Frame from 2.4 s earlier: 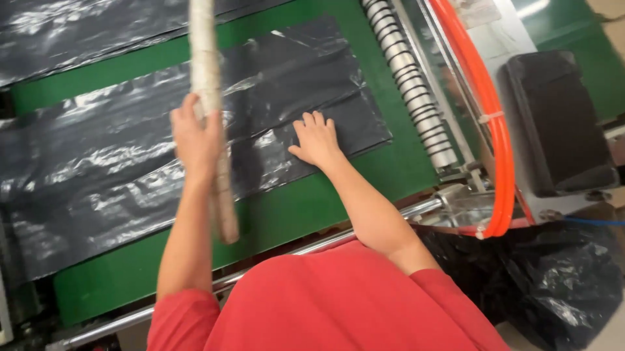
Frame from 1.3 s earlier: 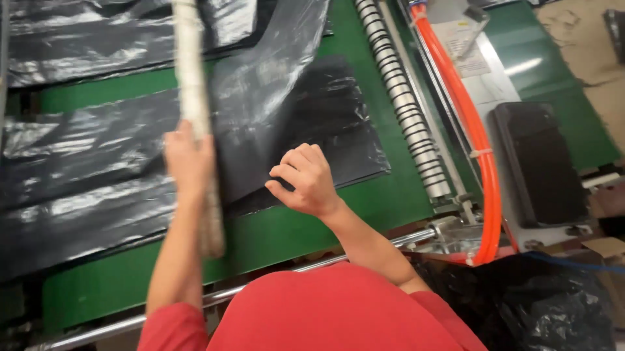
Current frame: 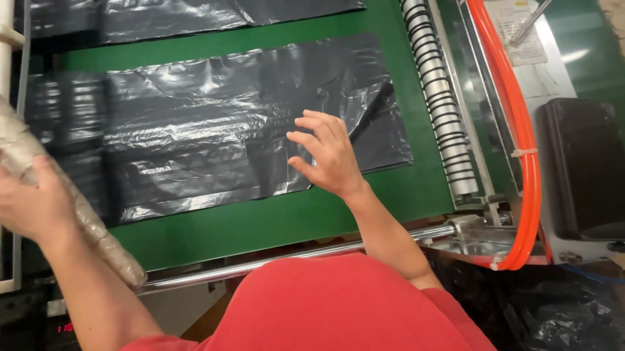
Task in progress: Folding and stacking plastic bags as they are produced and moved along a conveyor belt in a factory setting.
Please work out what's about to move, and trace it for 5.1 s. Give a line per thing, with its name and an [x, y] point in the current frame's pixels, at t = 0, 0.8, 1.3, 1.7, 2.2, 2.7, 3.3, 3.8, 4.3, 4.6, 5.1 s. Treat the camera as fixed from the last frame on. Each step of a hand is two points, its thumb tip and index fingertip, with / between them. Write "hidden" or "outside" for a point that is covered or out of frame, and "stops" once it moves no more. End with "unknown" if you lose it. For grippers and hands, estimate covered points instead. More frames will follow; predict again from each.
long white tape-wrapped stick: [21, 151] [310, 86] [73, 104] [22, 117] [285, 72] [232, 67] outside [251, 81] [264, 79] [96, 92] [35, 140]
left hand: [47, 155]/[6, 147] [306, 127]/[296, 107] [101, 137]/[72, 121] [63, 153]/[24, 142] [291, 112]/[277, 94] [240, 104]/[220, 85] [33, 164]/outside [256, 120]/[243, 103] [260, 112]/[247, 93] [118, 133]/[94, 114] [61, 155]/[29, 155]
right hand: [289, 158]/[291, 137] [317, 153]/[325, 127] [297, 160]/[297, 130] [280, 169]/[278, 157] [304, 145]/[307, 125] [316, 140]/[329, 114] [250, 204]/[240, 174] [284, 163]/[287, 137] [319, 146]/[329, 119] [301, 153]/[305, 125] [261, 193]/[256, 183]

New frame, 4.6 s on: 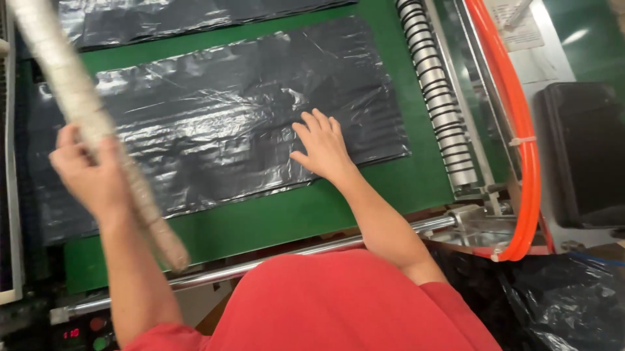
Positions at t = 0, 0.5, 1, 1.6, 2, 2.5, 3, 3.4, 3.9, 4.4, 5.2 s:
long white tape-wrapped stick: [80, 102] [23, 153] [274, 77] [98, 86] [13, 165] [244, 80] [284, 76] [54, 107] [52, 117] [287, 78] outside
left hand: [106, 142]/[80, 125] [51, 167]/[19, 168] [277, 111]/[263, 92] [123, 129]/[98, 113] [37, 177]/outside [251, 122]/[237, 105] [279, 123]/[267, 103] [90, 148]/[59, 134] [89, 142]/[51, 131] [288, 122]/[276, 101] [12, 176]/outside
right hand: [294, 153]/[296, 124] [253, 197]/[247, 187] [297, 141]/[303, 114] [291, 147]/[294, 116] [254, 206]/[239, 184] [280, 165]/[283, 135] [307, 151]/[312, 126] [285, 165]/[280, 137] [259, 200]/[252, 180] [308, 143]/[318, 116] [261, 200]/[245, 171]

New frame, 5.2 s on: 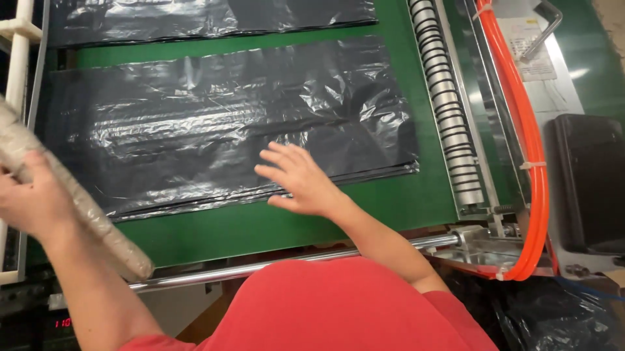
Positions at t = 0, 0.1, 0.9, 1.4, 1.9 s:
long white tape-wrapped stick: [15, 144] [13, 148] [323, 82] [215, 79] [40, 126]
left hand: [31, 153]/[16, 164] [28, 155]/[22, 172] [320, 122]/[310, 103] [220, 112]/[201, 91] [65, 138]/[20, 127]
right hand: [270, 199]/[258, 168] [267, 205]/[253, 179] [328, 148]/[345, 126] [316, 149]/[330, 123] [297, 154]/[302, 135]

